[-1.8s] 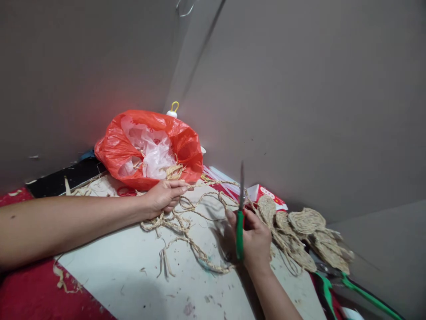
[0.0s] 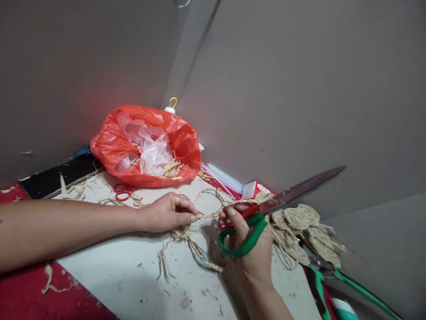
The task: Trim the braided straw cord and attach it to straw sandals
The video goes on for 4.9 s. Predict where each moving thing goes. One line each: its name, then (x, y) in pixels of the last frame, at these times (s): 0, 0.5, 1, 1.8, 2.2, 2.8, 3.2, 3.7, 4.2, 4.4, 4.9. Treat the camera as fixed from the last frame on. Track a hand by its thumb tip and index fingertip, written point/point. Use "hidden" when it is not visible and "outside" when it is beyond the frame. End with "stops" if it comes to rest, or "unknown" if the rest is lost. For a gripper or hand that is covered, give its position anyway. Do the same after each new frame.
scissors with green and orange handles: (261, 211) (256, 209) (263, 209) (242, 208) (214, 214) (212, 211) (211, 212) (215, 211) stops
braided straw cord: (206, 216) (207, 215) (209, 216) (192, 194) (188, 190) (182, 178) (181, 178) (183, 183) stops
left hand: (198, 223)/(200, 223) (201, 218)/(202, 219) (205, 221)/(198, 223) (197, 196)/(192, 197) (193, 192)/(191, 193) (184, 180)/(179, 184) (177, 182)/(179, 187) (178, 186)/(179, 191) (184, 187)/(183, 189) stops
right hand: (230, 208)/(236, 208) (222, 209)/(225, 210) (229, 209)/(232, 207) (221, 208)/(224, 216) (206, 221)/(217, 220) (209, 220)/(217, 212) (209, 218)/(215, 214) (219, 221)/(222, 215) stops

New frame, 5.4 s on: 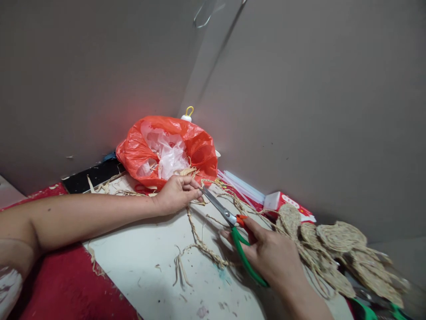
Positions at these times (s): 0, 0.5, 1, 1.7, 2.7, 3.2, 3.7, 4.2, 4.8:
scissors with green and orange handles: (232, 221) (231, 218) (255, 215) (308, 222) (263, 218) (235, 218) (233, 214) (231, 216) (234, 213)
braided straw cord: (201, 189) (201, 186) (220, 206) (233, 219) (209, 192) (204, 185) (206, 184) (207, 182) (201, 181)
left hand: (204, 194)/(200, 193) (205, 190)/(199, 191) (220, 209)/(220, 207) (222, 225)/(221, 225) (204, 194)/(207, 200) (201, 192)/(201, 193) (208, 187)/(211, 190) (210, 187)/(211, 188) (195, 186)/(195, 189)
right hand: (232, 231)/(239, 226) (231, 229)/(241, 228) (232, 222)/(238, 220) (264, 216)/(274, 219) (242, 218)/(243, 229) (228, 226)/(238, 223) (229, 223)/(242, 221) (228, 223)/(238, 221) (232, 224)/(242, 223)

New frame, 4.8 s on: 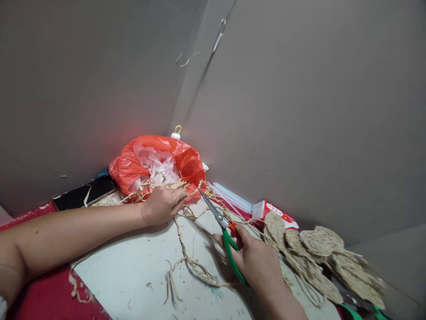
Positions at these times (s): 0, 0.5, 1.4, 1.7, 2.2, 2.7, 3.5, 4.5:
scissors with green and orange handles: (224, 225) (221, 225) (226, 225) (224, 227) (222, 231) (231, 222) (216, 236) (246, 224)
braided straw cord: (190, 195) (192, 196) (191, 196) (191, 200) (191, 201) (193, 202) (191, 206) (209, 229)
left hand: (185, 200)/(185, 202) (182, 201)/(182, 204) (185, 204)/(183, 205) (182, 206)/(182, 209) (182, 209)/(180, 213) (182, 209)/(181, 213) (182, 212)/(180, 216) (208, 235)/(211, 237)
right hand: (222, 236)/(231, 234) (220, 235)/(231, 229) (226, 237)/(236, 238) (225, 240)/(236, 237) (228, 243)/(235, 241) (225, 232)/(234, 236) (223, 248)/(232, 256) (219, 229)/(227, 229)

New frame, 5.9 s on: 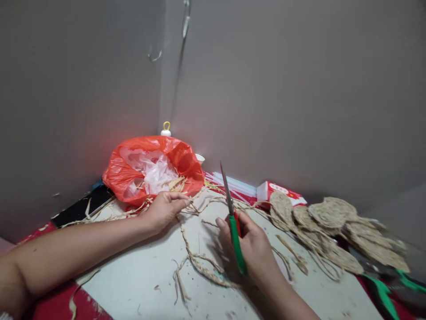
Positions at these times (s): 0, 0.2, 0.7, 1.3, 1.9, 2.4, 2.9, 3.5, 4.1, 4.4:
scissors with green and orange handles: (231, 213) (220, 220) (213, 220) (212, 221) (219, 217) (219, 218) (218, 219) (216, 218) (237, 211) (249, 212)
braided straw cord: (191, 199) (183, 189) (182, 191) (183, 188) (181, 184) (187, 189) (184, 190) (183, 194) (201, 210) (213, 226)
left hand: (194, 202)/(192, 205) (184, 191)/(185, 194) (185, 194)/(188, 196) (184, 193)/(185, 192) (181, 187)/(180, 188) (183, 193)/(185, 189) (181, 195)/(183, 193) (184, 196)/(184, 195) (198, 212)/(197, 209) (208, 226)/(205, 235)
right hand: (218, 222)/(228, 227) (210, 231)/(220, 230) (211, 229)/(223, 224) (212, 231)/(222, 228) (215, 226)/(226, 229) (218, 227)/(227, 225) (217, 230)/(226, 224) (218, 227)/(231, 223) (219, 219)/(224, 224) (220, 220)/(231, 218)

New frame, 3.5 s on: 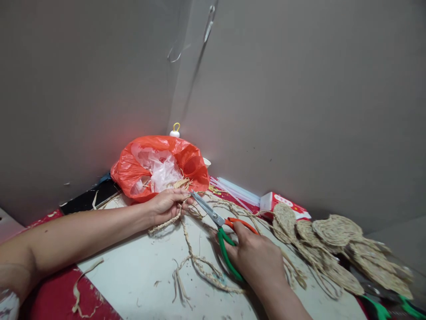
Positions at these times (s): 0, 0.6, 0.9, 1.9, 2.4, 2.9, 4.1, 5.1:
scissors with green and orange handles: (219, 222) (243, 218) (257, 220) (223, 227) (221, 222) (221, 224) (228, 221) (238, 214)
braided straw cord: (190, 196) (208, 213) (218, 230) (195, 197) (191, 199) (193, 200) (193, 213) (201, 220)
left hand: (190, 198)/(191, 196) (205, 214)/(203, 212) (214, 229)/(210, 238) (196, 202)/(198, 201) (195, 205)/(199, 208) (194, 205)/(195, 206) (191, 205)/(190, 209) (200, 226)/(195, 228)
right hand: (221, 231)/(234, 229) (225, 224)/(228, 229) (227, 225)/(237, 224) (218, 237)/(227, 231) (222, 233)/(234, 229) (222, 234)/(234, 234) (205, 218)/(213, 225) (210, 212)/(221, 215)

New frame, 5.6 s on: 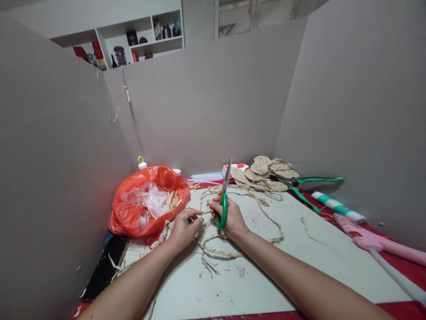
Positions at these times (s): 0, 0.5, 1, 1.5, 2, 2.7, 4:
scissors with green and orange handles: (224, 193) (221, 194) (216, 197) (219, 195) (216, 200) (215, 203) (216, 212)
braided straw cord: (206, 212) (203, 211) (202, 212) (202, 211) (202, 215) (189, 211) (187, 205)
left hand: (203, 219)/(204, 215) (202, 214)/(204, 216) (203, 214)/(205, 216) (201, 209)/(202, 216) (202, 214)/(205, 220) (190, 210)/(192, 211) (188, 208)/(190, 207)
right hand: (208, 201)/(215, 201) (206, 203)/(211, 204) (204, 208)/(210, 205) (205, 205)/(212, 207) (204, 212)/(212, 209) (212, 211)/(217, 210) (219, 219)/(225, 215)

